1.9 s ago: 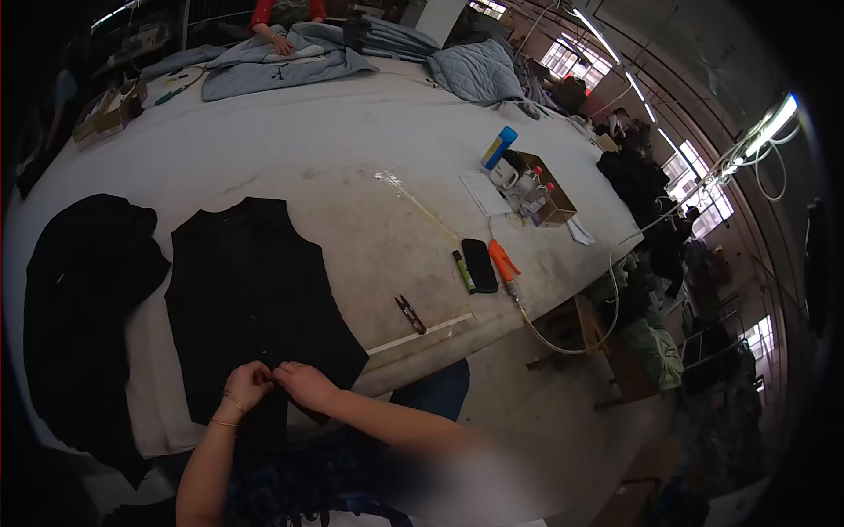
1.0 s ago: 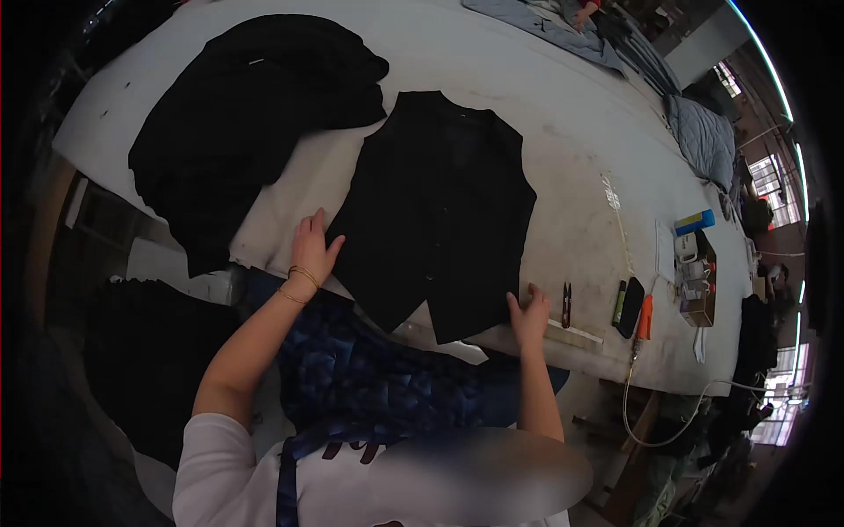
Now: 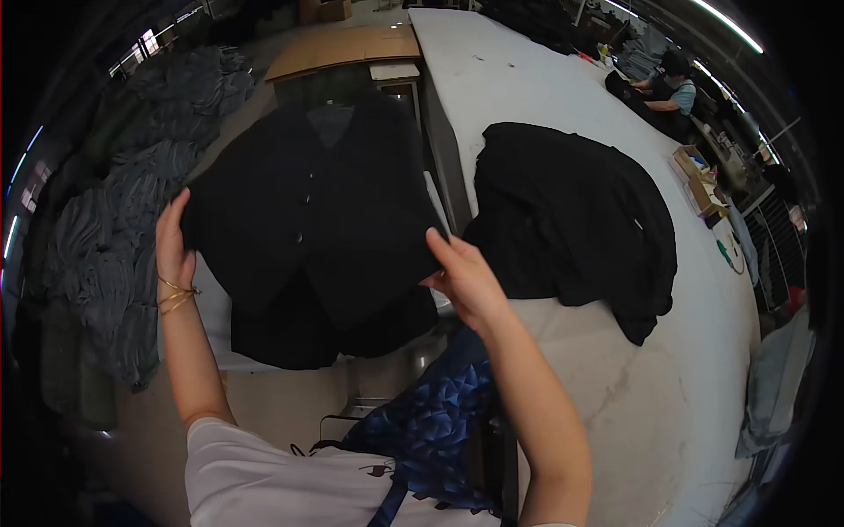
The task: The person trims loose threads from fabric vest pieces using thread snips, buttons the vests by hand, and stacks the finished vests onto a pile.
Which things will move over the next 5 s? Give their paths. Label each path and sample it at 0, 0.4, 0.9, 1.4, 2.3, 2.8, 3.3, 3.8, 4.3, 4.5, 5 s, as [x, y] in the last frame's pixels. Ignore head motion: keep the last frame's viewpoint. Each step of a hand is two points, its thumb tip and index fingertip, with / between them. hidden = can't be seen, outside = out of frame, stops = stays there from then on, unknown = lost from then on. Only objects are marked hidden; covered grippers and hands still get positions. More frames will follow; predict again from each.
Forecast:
black buttoned vest: [310, 211] [332, 248] [381, 274] stops
black buttoned vest: [574, 217] [574, 217] [572, 222] [580, 287] [711, 355] [602, 428] [588, 421] [582, 426] stops
thread snips: outside outside outside outside outside outside outside [542, 506] [531, 493] [529, 495] [531, 478]
left hand: [179, 194]/[189, 185] [325, 265]/[306, 246] [587, 256]/[590, 235] [583, 432]/[591, 425] [687, 335]/[697, 333] [539, 494]/[561, 486] [558, 402]/[568, 391] [537, 481]/[548, 478] [531, 479]/[535, 477] [530, 478]/[534, 476] [541, 456]/[550, 453]
right hand: [431, 231]/[411, 239] [514, 371]/[515, 365] [560, 478]/[575, 471] [569, 453]/[603, 449] unknown

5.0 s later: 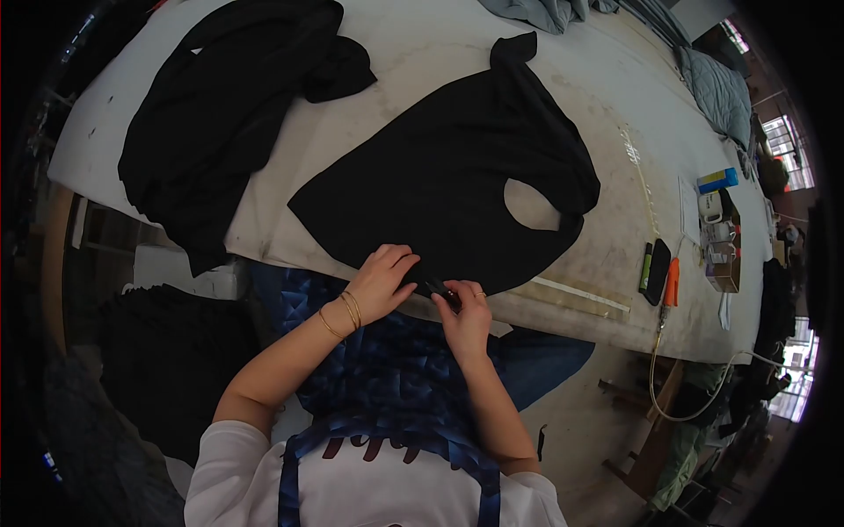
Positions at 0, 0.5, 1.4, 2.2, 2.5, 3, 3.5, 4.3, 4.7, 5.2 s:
thread snips: [443, 292] [429, 283] [387, 270] [365, 255] [363, 256] [350, 251] [397, 241] [576, 277] [584, 278] [585, 278]
left hand: [411, 276]/[414, 263] [408, 277]/[407, 273] [367, 261]/[365, 258] [338, 250]/[334, 238] [336, 251]/[335, 245] [332, 252]/[331, 248] [341, 254]/[337, 249] [401, 344]/[398, 340] [394, 324]/[387, 321] [389, 348]/[384, 344]
right hand: [438, 296]/[449, 285] [429, 287]/[436, 280] [389, 273]/[398, 267] [368, 258]/[377, 248] [366, 259]/[374, 250] [355, 255]/[361, 246] [401, 244]/[409, 237] [569, 271]/[578, 271] [579, 273]/[587, 273] [579, 272]/[588, 273]

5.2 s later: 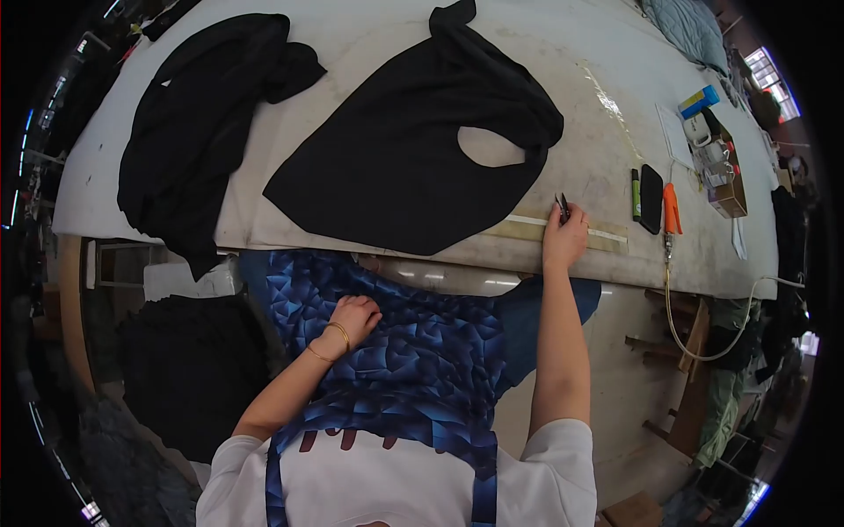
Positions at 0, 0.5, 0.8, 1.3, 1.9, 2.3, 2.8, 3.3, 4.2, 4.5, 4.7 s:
black buttoned vest: [415, 148] [415, 148] [415, 148] [415, 148] [415, 148] [415, 148] [415, 148] [415, 148] [420, 129] [422, 127] [407, 169]
left hand: [377, 314]/[373, 311] [408, 316]/[397, 313] [401, 313]/[391, 312] [424, 314]/[416, 310] [415, 316]/[411, 311] [415, 317]/[410, 312] [411, 316]/[407, 311] [415, 316]/[410, 312] [522, 192]/[514, 159] [465, 222]/[458, 205] [363, 289]/[369, 267]
right hand: [558, 205]/[570, 205] [556, 209]/[568, 208] [558, 209]/[569, 209] [556, 210]/[568, 210] [552, 210]/[565, 210] [554, 211]/[566, 210] [556, 211]/[568, 210] [555, 210]/[567, 210] [563, 206]/[574, 203] [533, 194]/[540, 167] [475, 183]/[466, 163]

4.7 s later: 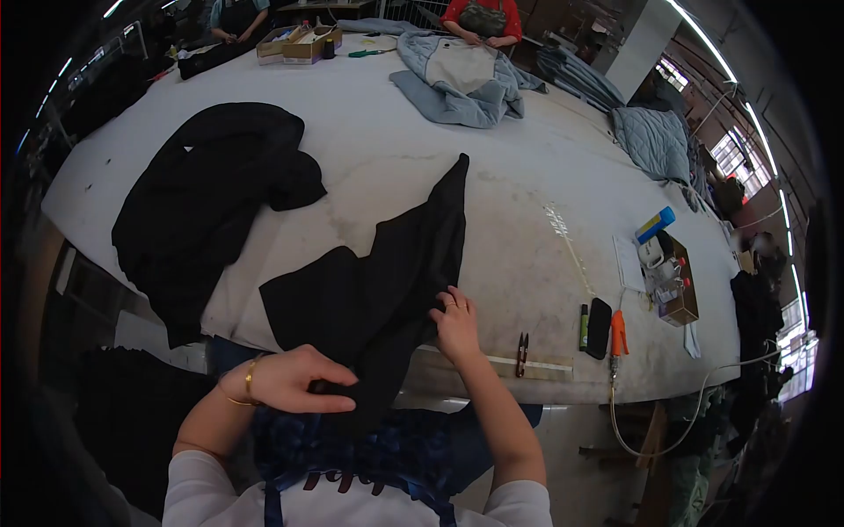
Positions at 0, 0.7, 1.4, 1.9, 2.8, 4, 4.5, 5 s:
left hand: [346, 408]/[351, 392] [340, 260]/[319, 218] [228, 287]/[231, 285] [339, 342]/[337, 332] [334, 339]/[332, 328] [324, 304]/[323, 282] [385, 317]/[395, 302] [386, 332]/[389, 328]
right hand: [439, 322]/[433, 305] [468, 290]/[494, 265] [502, 361]/[509, 363] [420, 378]/[435, 361] [414, 381]/[425, 374] [463, 335]/[473, 325] [397, 336]/[399, 324] [396, 336]/[399, 329]

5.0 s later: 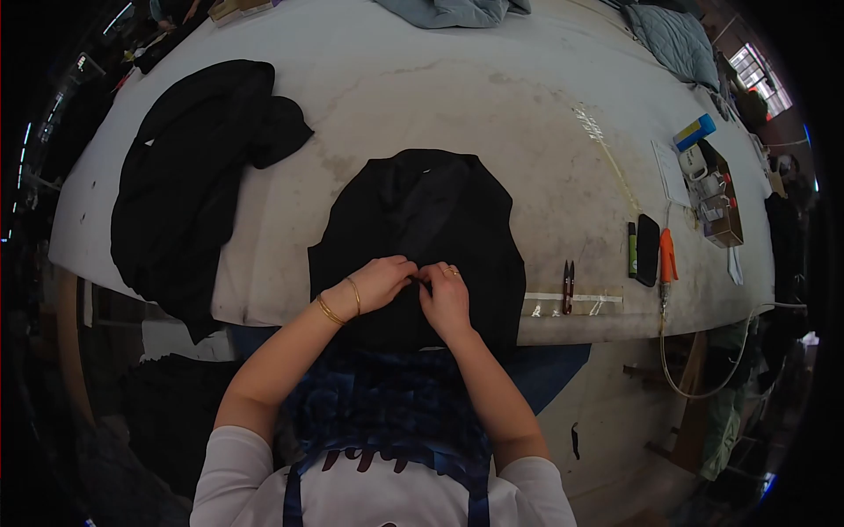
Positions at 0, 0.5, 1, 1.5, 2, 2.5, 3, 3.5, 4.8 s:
black buttoned vest: [419, 250] [420, 252] [418, 252] [417, 254] [415, 252] [415, 255] [420, 248] [418, 240] [441, 237]
left hand: [408, 285]/[411, 279] [410, 274]/[409, 265] [409, 288]/[409, 283] [410, 287]/[409, 285] [413, 287]/[410, 274] [352, 263]/[322, 227] [338, 188]/[324, 172] [405, 265]/[408, 254] [409, 264]/[412, 260]
right hand: [422, 285]/[424, 277] [425, 283]/[426, 280] [425, 286]/[426, 283] [426, 280]/[432, 278] [413, 276]/[423, 276] [493, 264]/[510, 250] [528, 205]/[536, 195] [423, 262]/[424, 250] [423, 264]/[427, 264]

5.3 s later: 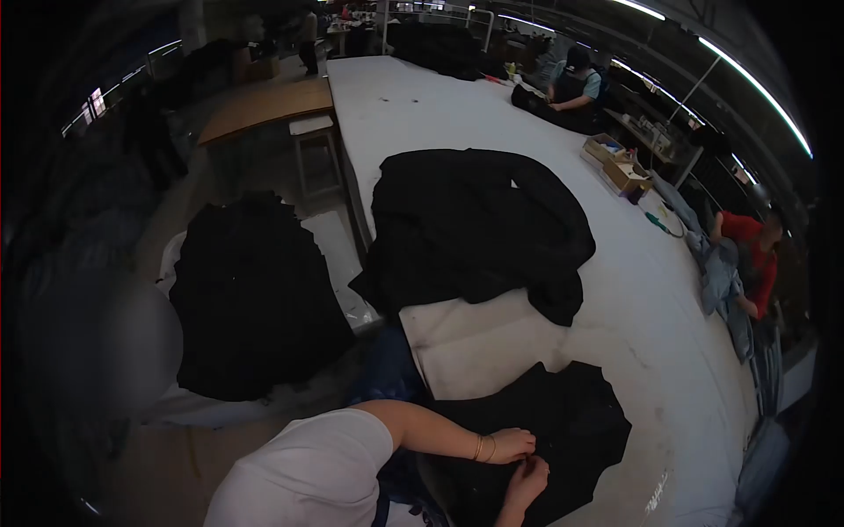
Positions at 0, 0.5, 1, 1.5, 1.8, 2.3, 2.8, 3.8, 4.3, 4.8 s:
black buttoned vest: [547, 435] [546, 433] [534, 427] [531, 430] [531, 431] [550, 441] [555, 437] [560, 436] [552, 429] [544, 427]
left hand: [522, 457]/[525, 455] [524, 454]/[527, 455] [525, 456]/[528, 452] [518, 424]/[528, 400] [523, 396]/[533, 366] [544, 384]/[558, 356] [513, 464]/[527, 449] [535, 455]/[535, 452] [527, 459]/[533, 456] [525, 461]/[532, 457]
right hand: [525, 462]/[531, 457] [526, 462]/[531, 458] [539, 450]/[547, 446] [577, 445]/[586, 442] [599, 450]/[608, 448] [606, 479]/[629, 481] [530, 467]/[542, 458] [532, 466]/[537, 464] [518, 447]/[521, 446] [504, 449]/[507, 449]

